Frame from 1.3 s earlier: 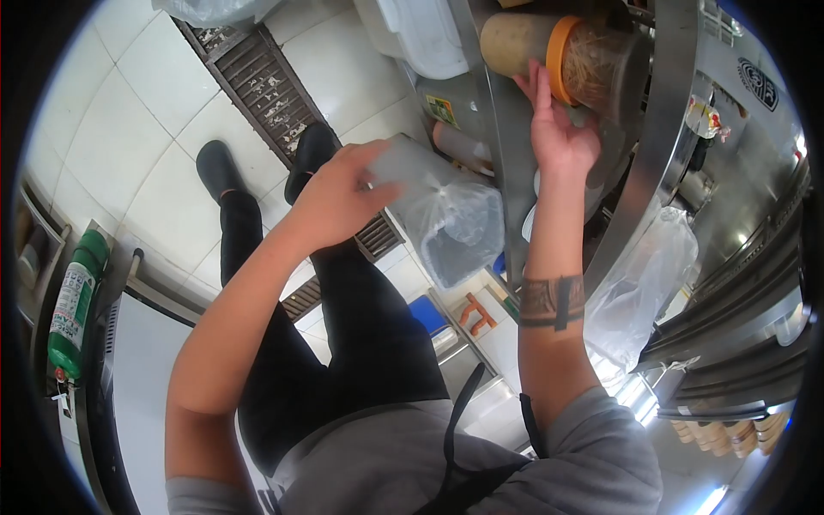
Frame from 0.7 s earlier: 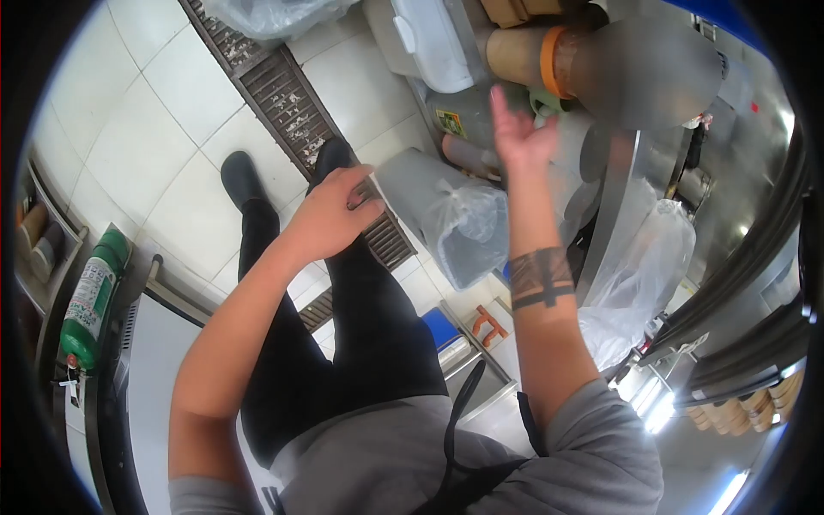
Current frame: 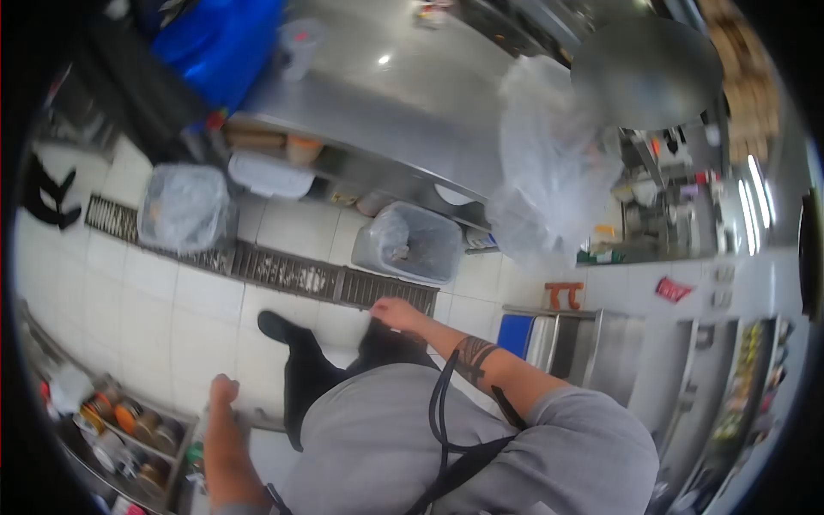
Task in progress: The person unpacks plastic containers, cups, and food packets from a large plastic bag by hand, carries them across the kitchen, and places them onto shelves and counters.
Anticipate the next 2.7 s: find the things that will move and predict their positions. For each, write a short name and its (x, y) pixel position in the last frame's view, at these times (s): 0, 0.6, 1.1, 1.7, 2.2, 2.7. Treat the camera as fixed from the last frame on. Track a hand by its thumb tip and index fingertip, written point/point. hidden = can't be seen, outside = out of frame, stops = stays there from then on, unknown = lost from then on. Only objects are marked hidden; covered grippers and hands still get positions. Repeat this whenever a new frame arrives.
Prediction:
large translucent plastic bag: (547, 165) (547, 165) (552, 172) (534, 139) (564, 139) (570, 143)
left hand: (234, 382)/(227, 384) (513, 291)/(525, 278) (610, 143)/(621, 120) (580, 52)/(571, 38) (609, 86)/(603, 79) (621, 90)/(615, 91)
right hand: (370, 312)/(373, 312) (511, 302)/(502, 304) (558, 259)/(546, 258) (596, 163)/(587, 157) (580, 128)/(575, 126) (579, 144)/(575, 142)

